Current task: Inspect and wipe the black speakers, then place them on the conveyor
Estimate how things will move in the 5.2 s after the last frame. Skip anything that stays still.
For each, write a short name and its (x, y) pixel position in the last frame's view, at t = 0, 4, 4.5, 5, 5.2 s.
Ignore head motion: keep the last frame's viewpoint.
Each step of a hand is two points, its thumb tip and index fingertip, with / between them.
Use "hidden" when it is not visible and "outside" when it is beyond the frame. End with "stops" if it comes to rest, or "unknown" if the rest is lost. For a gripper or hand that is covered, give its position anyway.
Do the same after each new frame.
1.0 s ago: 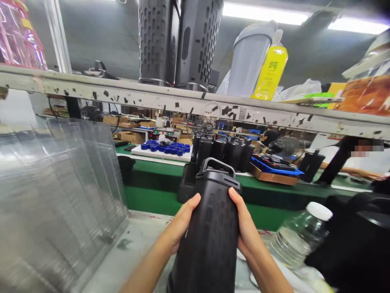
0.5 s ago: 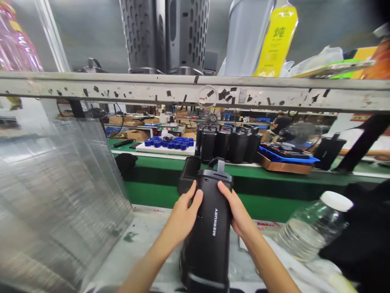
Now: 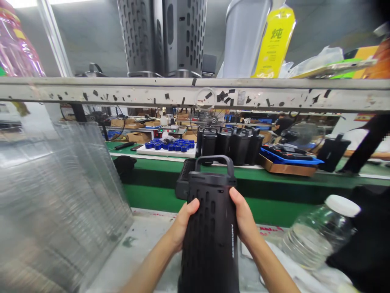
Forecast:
black speaker with handle: (210, 236) (235, 223) (229, 228) (226, 223) (223, 218)

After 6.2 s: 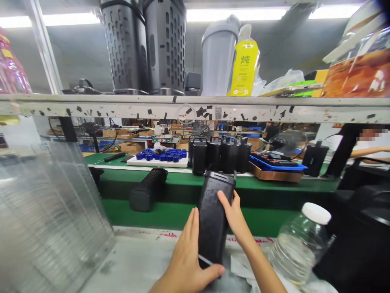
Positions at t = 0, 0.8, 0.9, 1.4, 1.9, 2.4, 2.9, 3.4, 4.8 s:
black speaker with handle: (214, 220) (206, 218) (203, 219) (201, 222) (198, 221) (197, 222) (198, 221) (193, 210) (183, 194)
left hand: (214, 270)/(194, 213) (202, 252)/(193, 212) (201, 247)/(192, 212) (200, 243)/(194, 213) (201, 245)/(199, 220) (201, 244)/(198, 219) (200, 242)/(198, 218) (187, 227)/(185, 225) (191, 237)/(195, 233)
right hand: (219, 190)/(224, 184) (213, 199)/(213, 195) (209, 202)/(209, 196) (212, 234)/(205, 216) (214, 233)/(203, 220) (214, 233)/(203, 223) (214, 232)/(202, 223) (202, 226)/(205, 234) (200, 216)/(197, 223)

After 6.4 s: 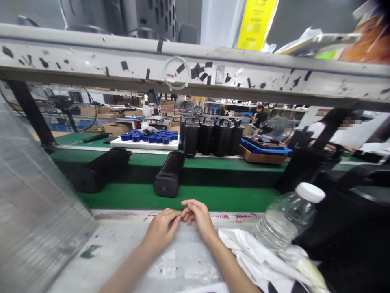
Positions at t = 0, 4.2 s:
left hand: (178, 216)/(184, 218) (196, 261)/(177, 183)
right hand: (185, 198)/(182, 204) (237, 186)/(213, 168)

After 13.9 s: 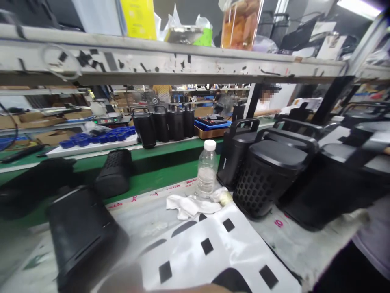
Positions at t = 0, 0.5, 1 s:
left hand: outside outside outside/(77, 252)

